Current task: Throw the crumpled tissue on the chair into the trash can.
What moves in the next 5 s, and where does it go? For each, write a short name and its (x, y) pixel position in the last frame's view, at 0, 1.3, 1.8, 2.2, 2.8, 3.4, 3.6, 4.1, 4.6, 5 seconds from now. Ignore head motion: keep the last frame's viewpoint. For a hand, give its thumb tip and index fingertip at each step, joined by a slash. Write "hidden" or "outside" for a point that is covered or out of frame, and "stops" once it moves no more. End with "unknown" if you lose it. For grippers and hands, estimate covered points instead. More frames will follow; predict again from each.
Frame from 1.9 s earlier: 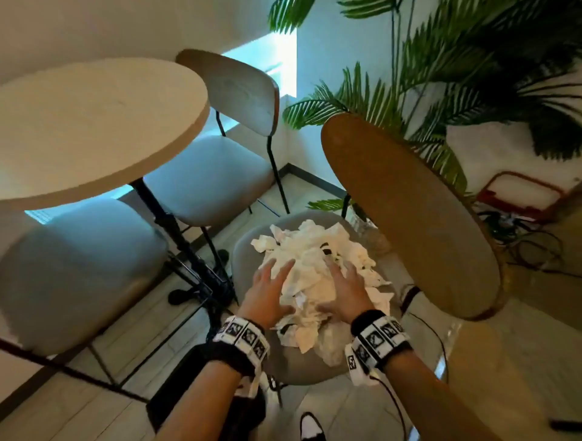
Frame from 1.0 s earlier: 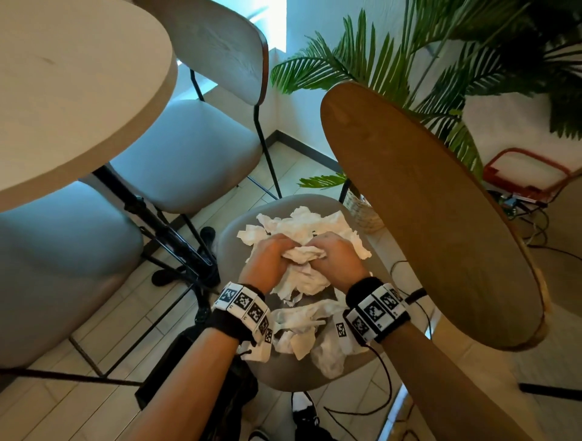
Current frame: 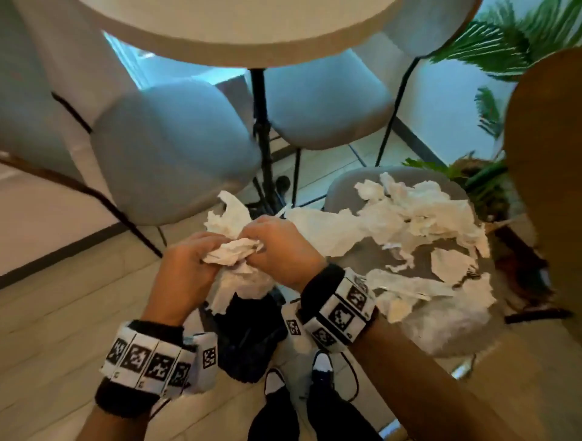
crumpled white tissue wad: (236, 259) (249, 307) stops
bunch of tissue with clear plastic and fork: (432, 305) (432, 305) (432, 305) (437, 298) (430, 287) (424, 291) (421, 297) (248, 365) (247, 313) (250, 321)
left hand: (245, 260)/(250, 242) (243, 358)/(241, 340) (412, 332)/(419, 272) (403, 305)/(407, 275) (400, 306)/(405, 256) (406, 294)/(403, 283) (411, 300)/(408, 291) (234, 374)/(234, 378) (238, 323)/(233, 326) (242, 315)/(235, 311)
right hand: (244, 256)/(237, 248) (247, 334)/(241, 322) (463, 349)/(496, 294) (457, 313)/(473, 283) (455, 272)/(452, 259) (448, 293)/(439, 285) (439, 297)/(430, 287) (258, 358)/(257, 353) (255, 311)/(261, 299) (256, 323)/(262, 303)

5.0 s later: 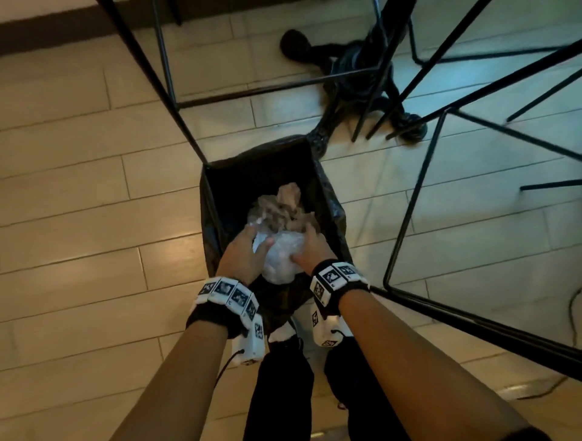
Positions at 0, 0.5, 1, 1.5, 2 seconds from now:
bunch of tissue with clear plastic and fork: (282, 250) (284, 233) hidden hidden hidden
left hand: (272, 238)/(260, 226) (256, 352)/(248, 322) unknown

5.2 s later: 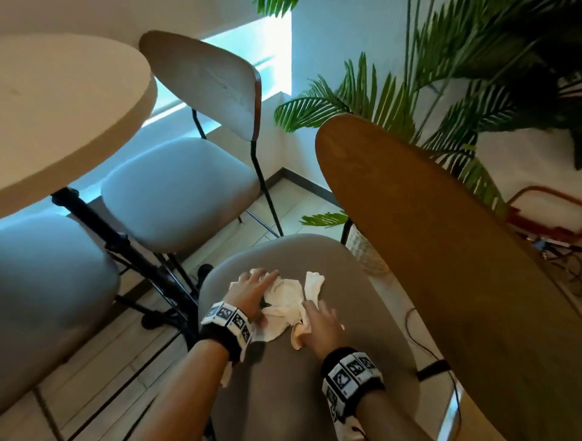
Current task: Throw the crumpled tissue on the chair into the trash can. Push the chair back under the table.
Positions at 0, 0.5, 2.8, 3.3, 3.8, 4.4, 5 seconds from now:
white tissue scraps: (288, 305) (286, 342) outside stops
gray padded chair with wooden backrest: (307, 341) (307, 341) (307, 341) (307, 341) (307, 341) (301, 338) (344, 372)
left hand: (264, 320)/(277, 268) (281, 355)/(284, 346) unknown
right hand: (302, 337)/(300, 304) (291, 361)/(288, 342) unknown

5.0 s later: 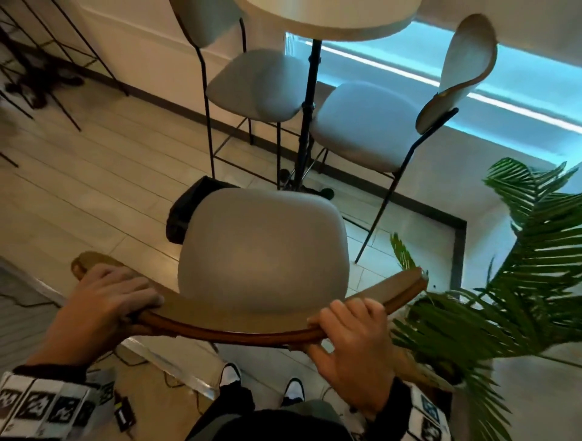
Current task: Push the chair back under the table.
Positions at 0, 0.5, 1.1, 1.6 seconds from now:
gray padded chair with wooden backrest: (264, 255) (261, 203) (247, 182) (254, 173)
left hand: (171, 319)/(165, 305) (153, 199)/(148, 190) (127, 148)/(130, 142) (146, 134)/(146, 127)
right hand: (299, 331)/(320, 336) (251, 229)/(271, 233) (197, 182)/(224, 190) (213, 163)/(238, 172)

